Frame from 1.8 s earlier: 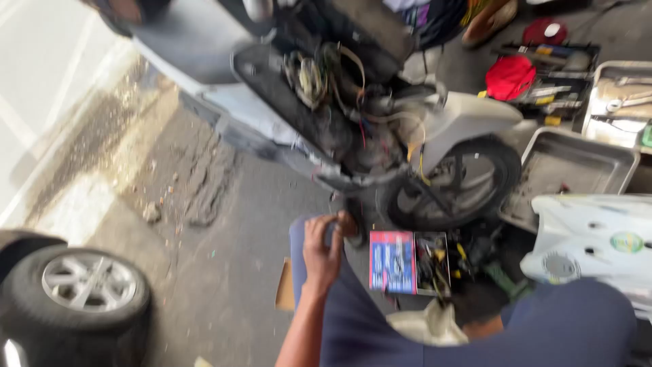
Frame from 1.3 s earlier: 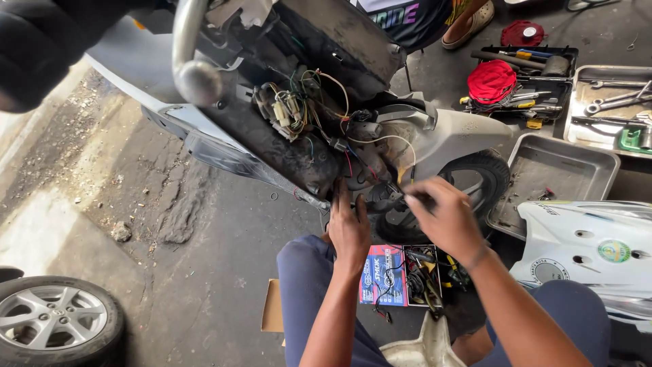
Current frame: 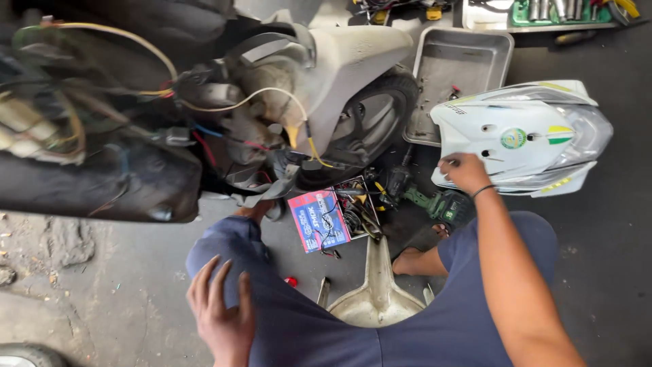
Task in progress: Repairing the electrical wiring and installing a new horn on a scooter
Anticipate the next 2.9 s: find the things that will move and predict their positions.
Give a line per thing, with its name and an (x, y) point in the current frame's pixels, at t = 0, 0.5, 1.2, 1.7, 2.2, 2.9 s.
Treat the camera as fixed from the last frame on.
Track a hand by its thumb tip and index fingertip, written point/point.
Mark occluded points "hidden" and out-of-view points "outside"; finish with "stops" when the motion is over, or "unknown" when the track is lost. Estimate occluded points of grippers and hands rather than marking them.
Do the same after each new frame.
dark-handled screwdriver: (452, 163) (418, 198) hidden hidden hidden hidden
left hand: (243, 273)/(228, 261) (232, 257)/(215, 251) (230, 267)/(215, 261) (230, 265)/(213, 262) (234, 270)/(218, 266) (241, 271)/(224, 263)
right hand: (438, 163)/(438, 163) (417, 195)/(413, 196) (359, 224)/(366, 217) (349, 223)/(354, 214) (384, 209)/(383, 209) (391, 186)/(389, 187)

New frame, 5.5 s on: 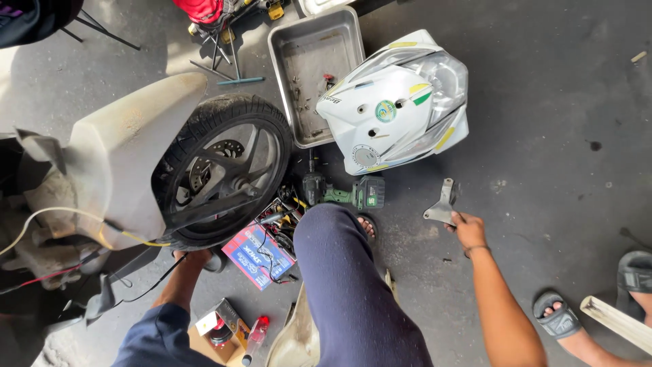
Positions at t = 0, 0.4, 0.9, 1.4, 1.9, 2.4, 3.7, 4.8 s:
metal mounting bracket: (442, 205) (433, 273) (249, 359) (209, 340) (154, 235) (171, 145) outside outside
right hand: (452, 211)/(449, 213) (470, 292)/(463, 299) outside/(257, 356) outside/(180, 349) (105, 315)/(117, 270) (117, 190)/(151, 161) outside outside

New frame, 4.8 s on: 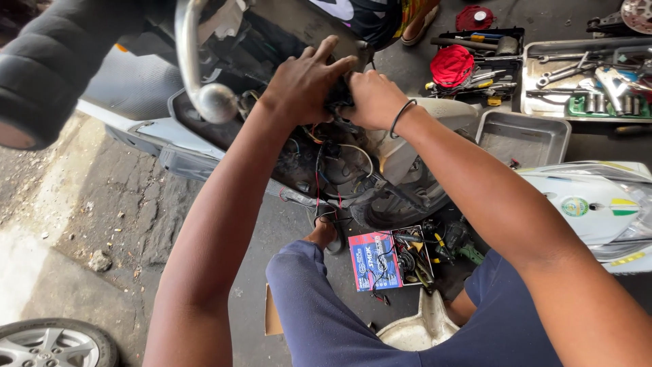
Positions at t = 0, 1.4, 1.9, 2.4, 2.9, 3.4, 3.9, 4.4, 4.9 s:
metal mounting bracket: (340, 94) (317, 132) (340, 102) (352, 100) (349, 104) stops
small metal bolt: hidden hidden hidden (356, 149) (340, 145) (340, 145) (340, 153) (332, 149) hidden
left hand: (328, 120)/(356, 59) (294, 132)/(312, 87) (317, 116)/(337, 73) (328, 110)/(349, 72) (320, 110)/(342, 80) (326, 113)/(342, 82) (322, 110)/(342, 78) (321, 108)/(337, 81) (321, 109)/(341, 77)
right hand: (337, 112)/(353, 89) (475, 205)/(478, 205) (496, 181)/(500, 183) (354, 166)/(358, 159) (346, 158)/(350, 152) (345, 161)/(349, 156) (341, 156)/(343, 153) (333, 150)/(336, 148) (332, 150)/(335, 151)

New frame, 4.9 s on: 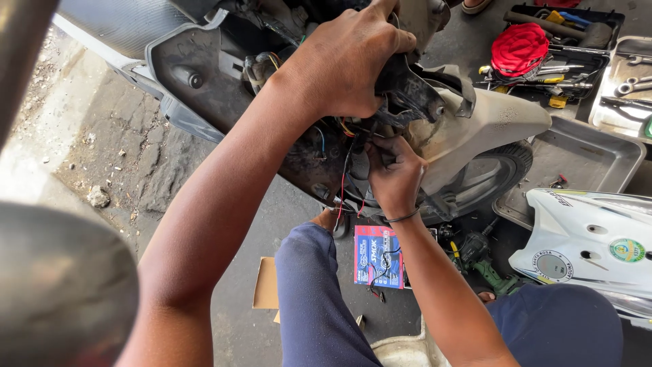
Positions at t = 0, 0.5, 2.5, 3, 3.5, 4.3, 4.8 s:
metal mounting bracket: (412, 92) (410, 93) (418, 63) (428, 54) (430, 48) (487, 113) (499, 121)
left hand: (371, 91)/(411, 49) (371, 94)/(408, 52) (401, 87)/(384, 85) (389, 70)/(397, 76) (383, 72)/(401, 57) (433, 127)/(472, 101) (499, 217)/(536, 141)
right hand: (369, 142)/(373, 145) (372, 132)/(380, 133) unknown

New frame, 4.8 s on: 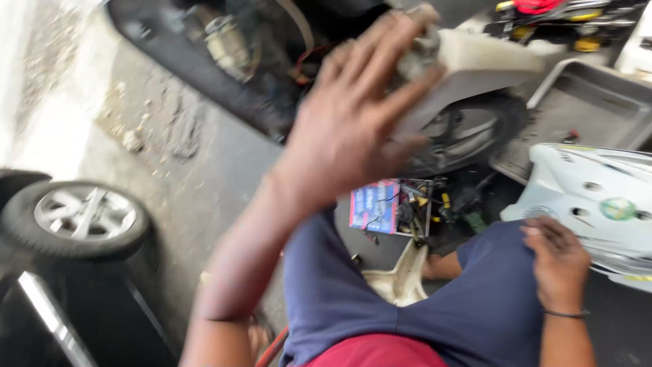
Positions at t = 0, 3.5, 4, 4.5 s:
small black connector: hidden hidden (129, 160) (166, 203)
left hand: (423, 145)/(444, 68) (294, 220)/(292, 219) (205, 196)/(198, 189) (145, 205)/(161, 191)

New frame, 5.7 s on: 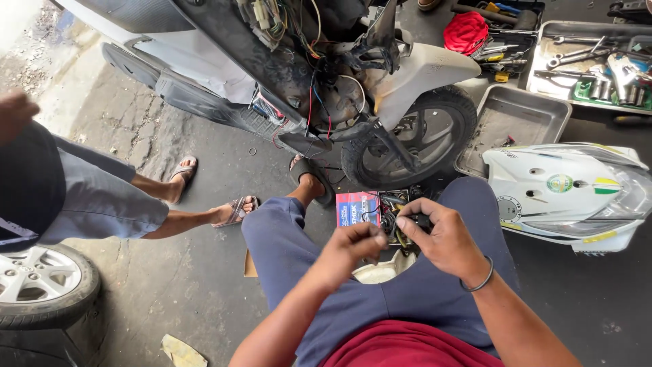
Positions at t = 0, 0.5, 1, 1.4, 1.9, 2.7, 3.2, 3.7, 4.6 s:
small black connector: (418, 221) (408, 227) (413, 235) (413, 224) (401, 226) (397, 240) (366, 269) hidden hidden
short black wire: (392, 229) (386, 231) (379, 238) (382, 224) (374, 236) (336, 239) (317, 285) (286, 226) (345, 200)
yellow-handled pliers: hidden hidden (422, 207) (422, 207) (422, 207) (422, 207) (422, 207) (422, 207) (452, 221)
left hand: (385, 241)/(385, 244) (391, 248)/(383, 230) (374, 232)/(355, 237) (352, 250)/(356, 221) (367, 245)/(364, 239) (278, 218)/(300, 226) (305, 228)/(310, 230) (287, 226)/(298, 233) (345, 203)/(343, 204)
right hand: (401, 220)/(397, 216) (395, 228)/(392, 231) (395, 238)/(391, 244) (396, 222)/(392, 227) (383, 225)/(381, 233) (377, 238)/(377, 246) (348, 265)/(350, 271) (375, 236)/(372, 238) (454, 220)/(454, 224)

